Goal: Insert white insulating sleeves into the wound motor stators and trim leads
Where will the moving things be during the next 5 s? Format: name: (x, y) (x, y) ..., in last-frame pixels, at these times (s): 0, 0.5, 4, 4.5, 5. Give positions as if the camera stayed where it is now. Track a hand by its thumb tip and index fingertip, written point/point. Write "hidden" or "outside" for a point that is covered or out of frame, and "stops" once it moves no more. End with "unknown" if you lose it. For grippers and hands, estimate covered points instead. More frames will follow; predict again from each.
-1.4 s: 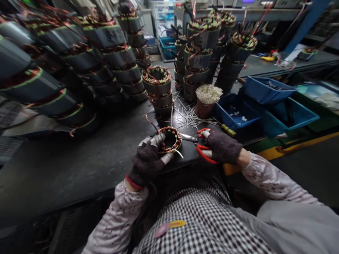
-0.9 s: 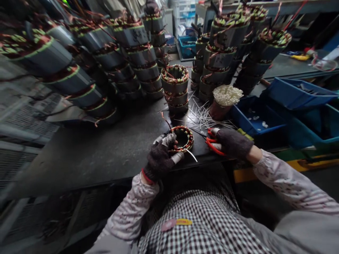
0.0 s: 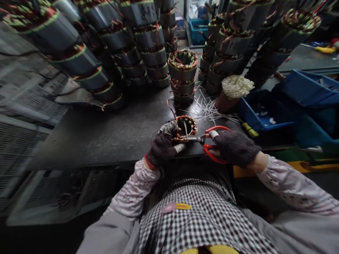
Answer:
red-handled scissors: (207, 141) (210, 122) (227, 123) stops
wound motor stator: (185, 129) (184, 130) (200, 31) stops
stack of wound stators: (158, 71) (158, 71) (130, 98) (127, 100) (127, 100)
wound motor stator: (140, 11) (140, 11) (100, 44) (91, 41) (104, 71)
wound motor stator: (150, 37) (150, 37) (116, 73) (103, 68) (103, 68)
left hand: (182, 144)/(179, 127) (186, 147)/(188, 135) unknown
right hand: (209, 147)/(209, 135) (213, 124)/(214, 120) (138, 116)/(144, 98) (187, 114)/(186, 107) (188, 135)/(186, 129)

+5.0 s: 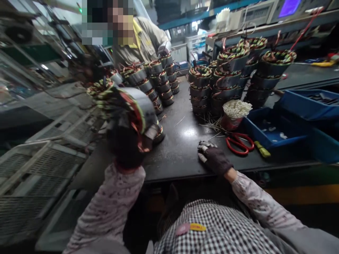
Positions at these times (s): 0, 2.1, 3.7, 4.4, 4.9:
wound motor stator: (136, 111) (193, 148) (192, 146) (193, 148) (195, 148)
thin white sleeve: hidden (210, 163) (202, 155) (205, 156) hidden
left hand: (163, 133)/(139, 120) (199, 155)/(199, 151) (201, 154)/(202, 152) (202, 156)/(200, 152) (193, 161)/(189, 149)
right hand: (199, 153)/(196, 147) (224, 185)/(221, 179) (202, 156)/(201, 159) (206, 157)/(205, 161) unknown

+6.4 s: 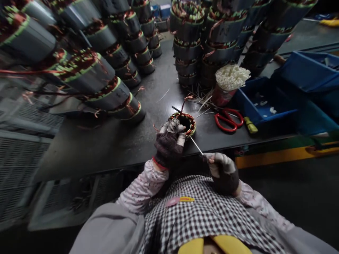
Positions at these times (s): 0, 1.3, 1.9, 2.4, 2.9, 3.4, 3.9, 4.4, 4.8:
thin white sleeve: (203, 113) (205, 107) (206, 108) (180, 103) hidden hidden hidden hidden hidden
thin white sleeve: (197, 146) (191, 140) hidden hidden (188, 110) (187, 93) stops
thin white sleeve: hidden hidden hidden hidden (195, 144) (184, 129) (184, 134) (185, 132) hidden
left hand: (184, 132)/(184, 127) (187, 134)/(188, 133) (187, 137)/(187, 136) (193, 136)/(192, 124) (179, 125)/(184, 121) (181, 130)/(181, 123) (182, 133)/(185, 131) stops
right hand: (203, 161)/(203, 159) (191, 142)/(190, 145) (177, 127)/(177, 132) (242, 81)/(243, 84) (208, 162)/(204, 163) (194, 149)/(187, 145) (186, 138)/(184, 136) (186, 137)/(185, 136) (185, 134)/(181, 132)

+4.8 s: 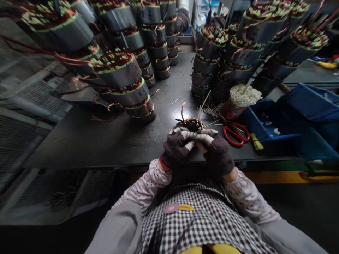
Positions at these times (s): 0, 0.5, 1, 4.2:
red-handled scissors: (234, 132) (234, 132) (234, 132) (220, 129)
wound motor stator: (191, 129) (191, 129) (188, 131) (186, 103)
wound motor stator: (118, 69) (118, 69) (118, 69) (112, 65)
thin white sleeve: (203, 104) (204, 103) (210, 101) hidden
left hand: (194, 140)/(198, 137) (196, 141)/(197, 136) (198, 147)/(197, 142) (148, 78)/(125, 72)
right hand: (197, 140)/(193, 138) (202, 136)/(201, 137) (198, 111)/(194, 112) (223, 129)/(222, 126)

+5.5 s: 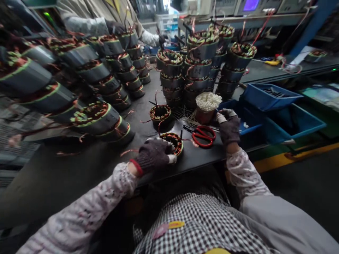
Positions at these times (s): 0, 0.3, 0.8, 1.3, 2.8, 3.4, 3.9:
thin white sleeve: hidden hidden (203, 131) (179, 168) (175, 160) (176, 163) (177, 147)
right hand: (217, 114)/(217, 114) (216, 107)/(215, 106) (218, 150)/(216, 145) (188, 183)/(183, 176) (174, 159)/(172, 157) (178, 161)/(179, 159) (178, 153)/(181, 143)

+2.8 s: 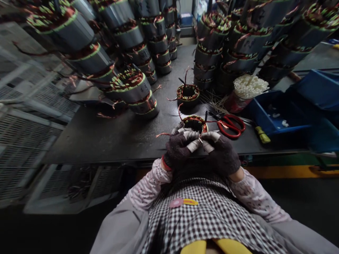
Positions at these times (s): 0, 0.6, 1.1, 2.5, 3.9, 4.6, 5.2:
thin white sleeve: (201, 141) (204, 144) (206, 129) (213, 108) (216, 110) hidden hidden
thin white sleeve: hidden hidden hidden (212, 142) hidden hidden (203, 121)
left hand: (200, 140)/(201, 138) (199, 142)/(198, 133) (191, 146)/(188, 135) (197, 135)/(198, 131) (199, 136)/(200, 135) (200, 139)/(198, 135) (192, 137)/(199, 136)
right hand: (201, 140)/(198, 138) (207, 142)/(205, 141) (207, 134)/(211, 125) (227, 153)/(226, 153) (203, 139)/(198, 139) (208, 110)/(203, 111) (270, 94)/(266, 97)

